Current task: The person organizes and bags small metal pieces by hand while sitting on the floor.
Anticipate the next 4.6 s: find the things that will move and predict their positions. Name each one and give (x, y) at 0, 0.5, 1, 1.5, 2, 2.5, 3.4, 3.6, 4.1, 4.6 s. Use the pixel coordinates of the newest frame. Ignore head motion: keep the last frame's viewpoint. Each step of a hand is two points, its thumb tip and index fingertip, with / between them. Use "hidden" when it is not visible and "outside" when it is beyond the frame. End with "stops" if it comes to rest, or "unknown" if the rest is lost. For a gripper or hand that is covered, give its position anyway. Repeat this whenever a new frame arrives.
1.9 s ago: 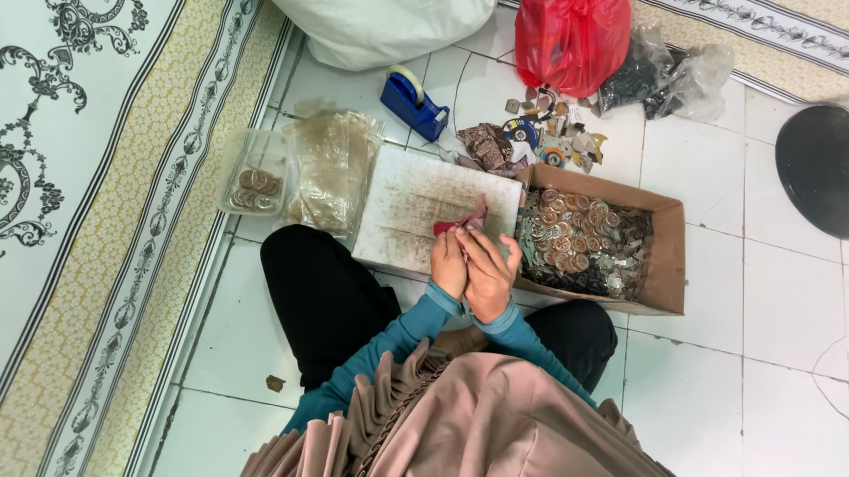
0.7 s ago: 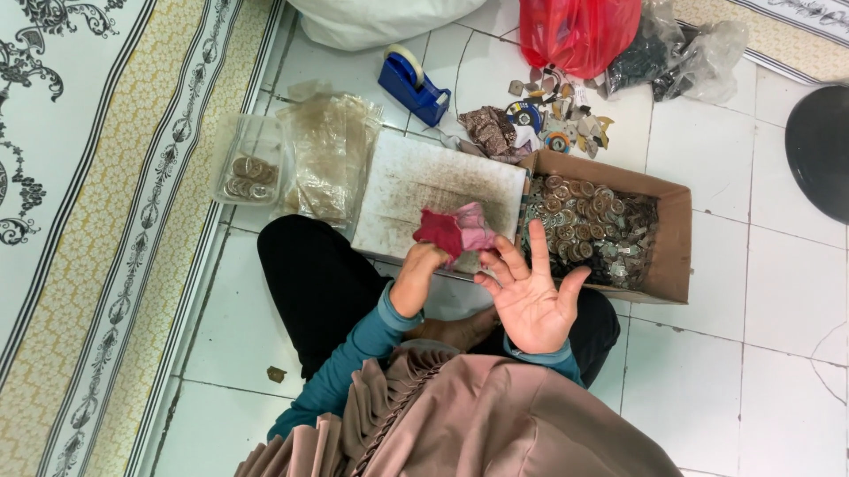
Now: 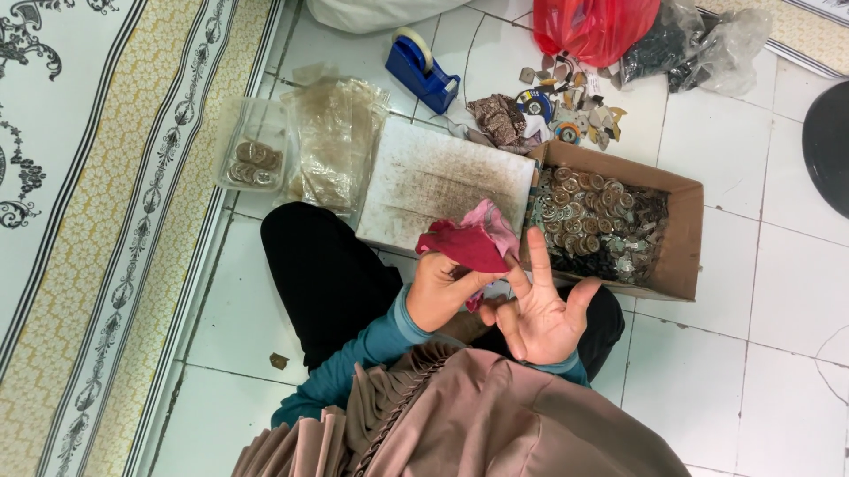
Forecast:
left hand: (500, 274)/(496, 272) (476, 223)/(472, 250) (503, 277)/(502, 266) (492, 254)/(490, 253) (491, 241)/(494, 241) (492, 265)/(494, 257) (490, 263)/(481, 256) (492, 259)/(484, 253) (479, 272)/(481, 268) (481, 262)/(476, 256)
right hand: (599, 284)/(535, 231) (587, 300)/(521, 243) (600, 288)/(535, 233) (575, 296)/(519, 241) (589, 286)/(525, 233) (587, 289)/(526, 241) (577, 291)/(518, 241) (575, 286)/(515, 242) (581, 262)/(513, 230) (572, 260)/(500, 231)

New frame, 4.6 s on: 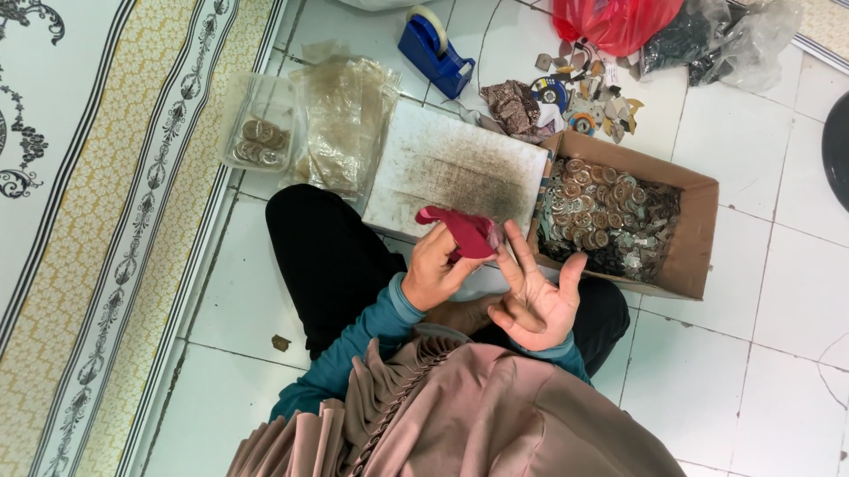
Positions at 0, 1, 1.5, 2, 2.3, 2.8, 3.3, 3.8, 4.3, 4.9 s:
red and pink cloth rag: (464, 232) (476, 233) (537, 271) (523, 277) (519, 274) (508, 264) (500, 247) (473, 230) (473, 234) (514, 263)
left hand: (490, 252)/(485, 246) (508, 248)/(489, 255) (533, 299)/(528, 305) (559, 296)/(534, 298) (547, 272)/(529, 285) (509, 235)/(509, 267) (503, 225)/(509, 241) (502, 250)/(502, 251) (474, 203)/(470, 234) (476, 229)/(523, 228)
right hand: (584, 254)/(511, 221) (577, 274)/(498, 252) (561, 282)/(525, 375) (535, 284)/(520, 364) (524, 286)/(518, 359) (534, 287)/(523, 362) (534, 257)/(488, 298) (595, 257)/(533, 221) (553, 270)/(529, 234) (535, 217)/(517, 215)

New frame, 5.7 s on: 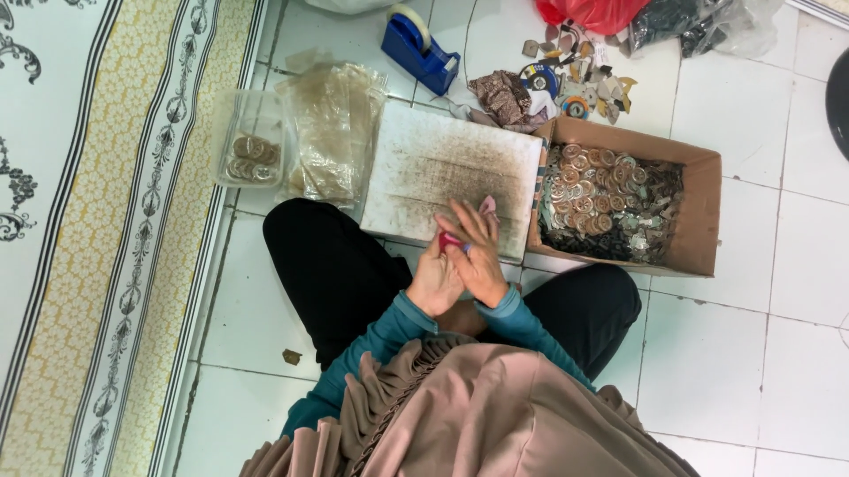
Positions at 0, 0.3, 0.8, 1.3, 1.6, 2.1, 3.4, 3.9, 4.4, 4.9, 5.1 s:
red and pink cloth rag: (462, 236) (470, 232) (447, 245) (467, 217) (484, 202) (529, 91) (522, 83) stops
left hand: (446, 217)/(474, 207) (439, 213)/(470, 217) (418, 205)/(455, 195) (468, 216)/(474, 224) (483, 196)/(482, 199) (528, 69)/(522, 61) (561, 185)/(566, 180) (562, 189)/(576, 178) (555, 187)/(561, 176) (560, 179)/(567, 161) (561, 182)/(569, 170)
right hand: (448, 244)/(437, 215) (460, 242)/(455, 214) (411, 295)/(392, 266) (470, 225)/(463, 201) (483, 207)/(490, 181) (551, 216)/(549, 207) (570, 187)/(582, 177) (573, 183)/(578, 181) (564, 189)/(568, 184) (559, 183)/(563, 181) (564, 181)/(567, 172)

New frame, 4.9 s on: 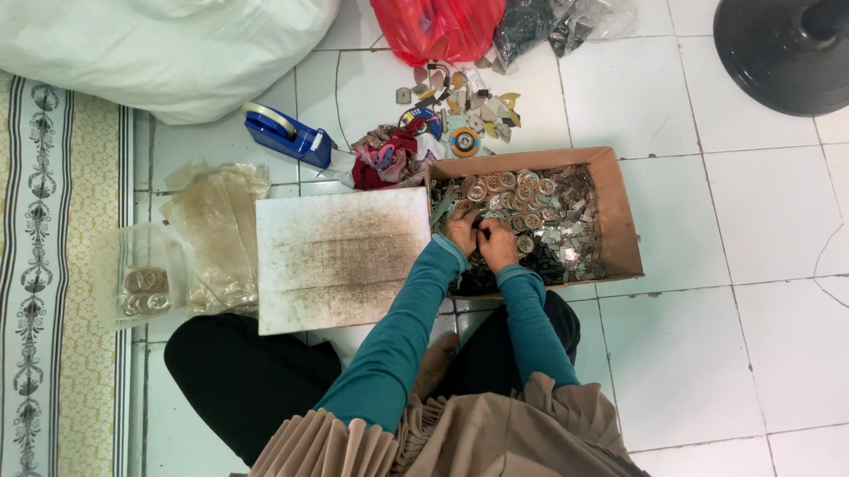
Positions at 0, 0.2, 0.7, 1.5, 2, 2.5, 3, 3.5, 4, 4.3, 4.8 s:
round silver metal emblem: hidden hidden hidden (489, 212) (473, 220) (365, 227) (370, 231) stops
left hand: (477, 227)/(478, 207) (480, 229)/(485, 213) (460, 232)/(461, 210) (480, 217)/(479, 207) (476, 221)/(479, 205) (363, 232)/(363, 219) (364, 228)/(367, 220) (488, 248)/(494, 228) (491, 253)/(493, 232) (495, 242)/(503, 221) (427, 244)/(430, 234)
right hand: (479, 230)/(482, 226) (481, 228)/(481, 219) (478, 227)/(475, 201) (497, 213)/(497, 199) (481, 222)/(484, 210) (369, 227)/(369, 219) (379, 222)/(379, 214) (511, 231)/(516, 224) (504, 238)/(514, 228) (504, 233)/(507, 225) (435, 243)/(440, 234)

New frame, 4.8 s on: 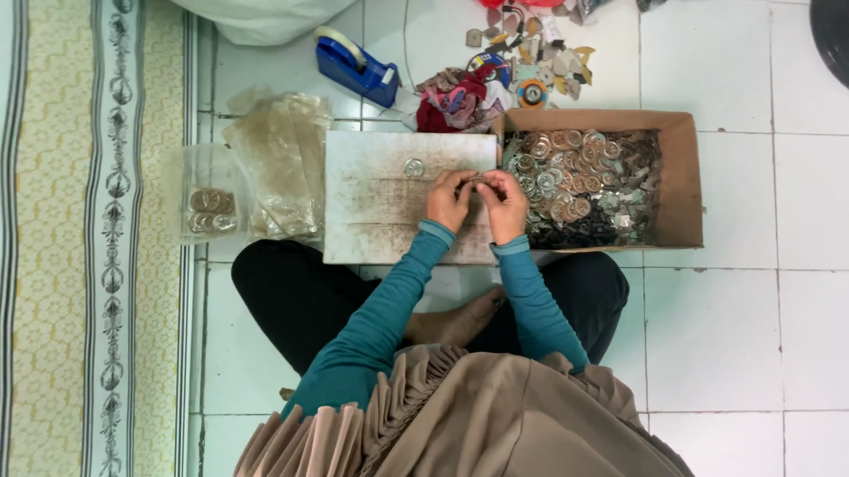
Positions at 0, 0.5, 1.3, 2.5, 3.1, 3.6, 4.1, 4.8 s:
round silver metal emblem: (475, 180) (415, 180) stops
round silver metal emblem: hidden hidden hidden hidden (541, 191) (425, 209) (412, 196) (411, 200)
left hand: (470, 182)/(475, 172) (408, 182)/(410, 173) (483, 175)/(493, 169) (527, 183)/(532, 176) (528, 180)/(530, 174) (418, 207)/(416, 191) (401, 199)/(402, 185) (518, 186)/(530, 176)
right hand: (478, 182)/(485, 173) (418, 183)/(422, 173) (497, 169)/(498, 164) (541, 180)/(549, 179) (554, 190)/(558, 186) (427, 213)/(429, 198) (414, 196)/(417, 185) (531, 183)/(534, 177)

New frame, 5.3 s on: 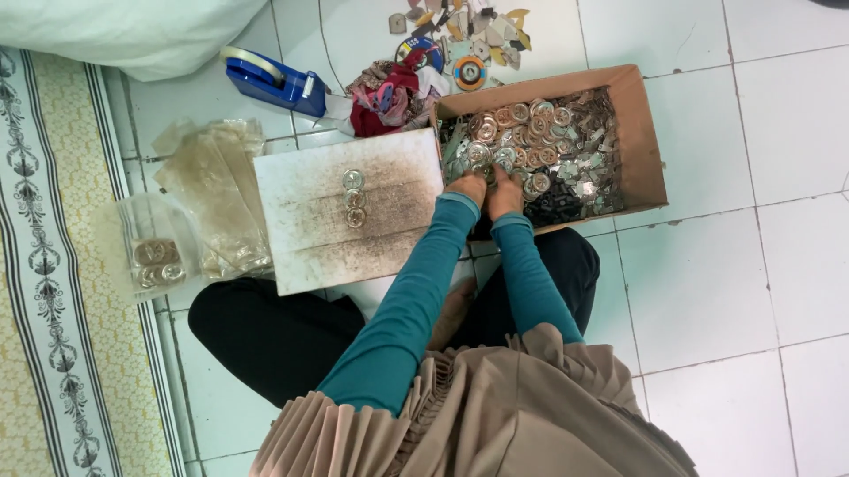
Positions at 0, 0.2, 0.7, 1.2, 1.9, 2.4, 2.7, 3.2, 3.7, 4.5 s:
round silver metal emblem: hidden hidden (479, 172) (353, 238) (357, 244) (360, 237) stops
left hand: (473, 193)/(475, 177) (474, 191)/(475, 174) (476, 168)/(481, 155) (340, 239)/(345, 238) (347, 251)/(345, 248) (458, 209)/(469, 202) (482, 210)/(482, 200) (475, 187)/(472, 174) (486, 175)/(489, 154) (487, 173)/(493, 156)
right hand: (490, 185)/(496, 163) (486, 183)/(490, 166) (487, 172)/(489, 165) (360, 238)/(355, 235) (355, 252)/(354, 245) (493, 190)/(488, 183) (500, 189)/(498, 171) (484, 189)/(480, 169) (492, 176)/(493, 166) (498, 171)/(502, 158)

